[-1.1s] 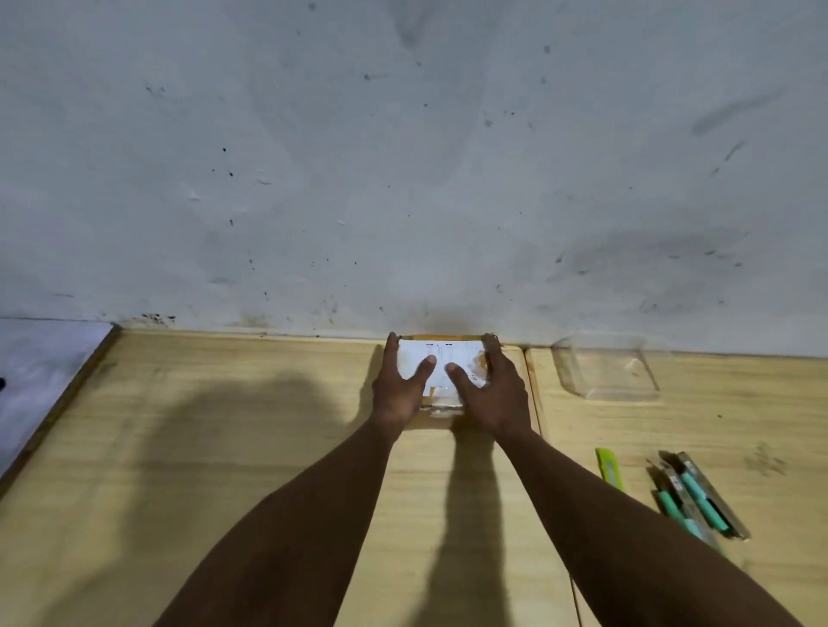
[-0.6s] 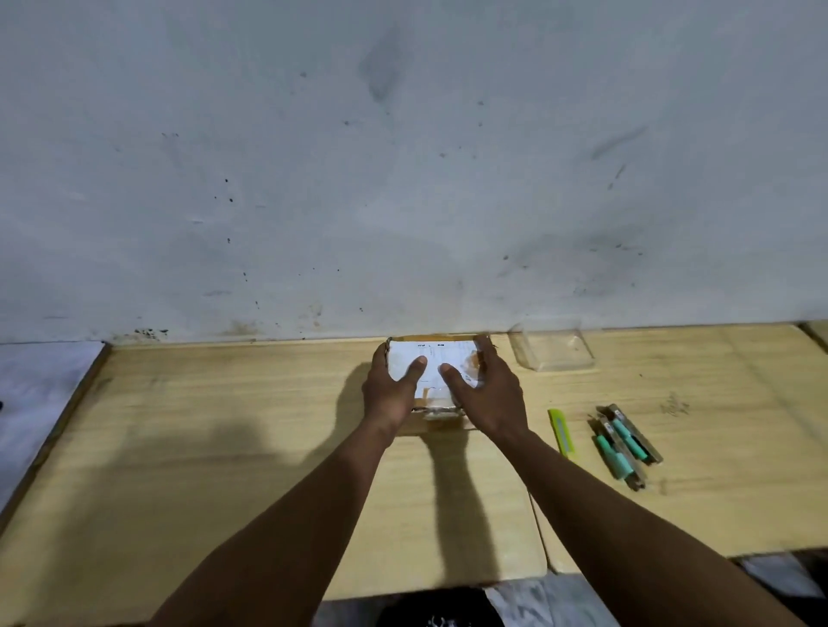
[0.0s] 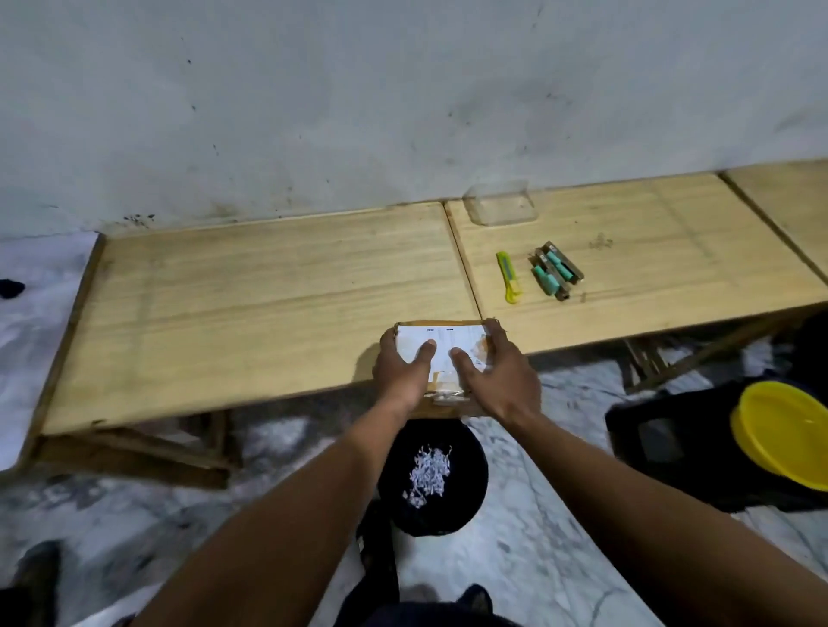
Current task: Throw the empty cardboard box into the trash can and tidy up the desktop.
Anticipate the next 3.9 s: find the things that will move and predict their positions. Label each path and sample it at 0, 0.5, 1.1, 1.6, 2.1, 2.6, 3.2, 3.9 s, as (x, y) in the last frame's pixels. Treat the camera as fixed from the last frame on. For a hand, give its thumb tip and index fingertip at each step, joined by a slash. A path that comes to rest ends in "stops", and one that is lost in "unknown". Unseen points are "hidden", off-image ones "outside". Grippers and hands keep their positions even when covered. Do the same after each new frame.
small cardboard box with white label: (441, 365) (446, 461) (439, 441) (425, 419) hidden hidden hidden hidden
bunch of teal and metal staplers: (554, 270) (554, 270) (554, 270) (554, 270) (545, 261) (548, 261) (518, 176) (500, 193)
left hand: (431, 340)/(398, 326) (434, 452)/(414, 447) (437, 424)/(420, 423) (481, 350)/(472, 371) (455, 251)/(439, 236) (444, 259)/(427, 241) (477, 177)/(465, 177) (477, 182)/(470, 181)
right hand: (456, 348)/(489, 317) (451, 451)/(477, 430) (454, 434)/(460, 415) (496, 326)/(498, 330) (536, 282)/(552, 237) (539, 270)/(553, 246) (525, 193)/(512, 158) (506, 196)/(494, 175)

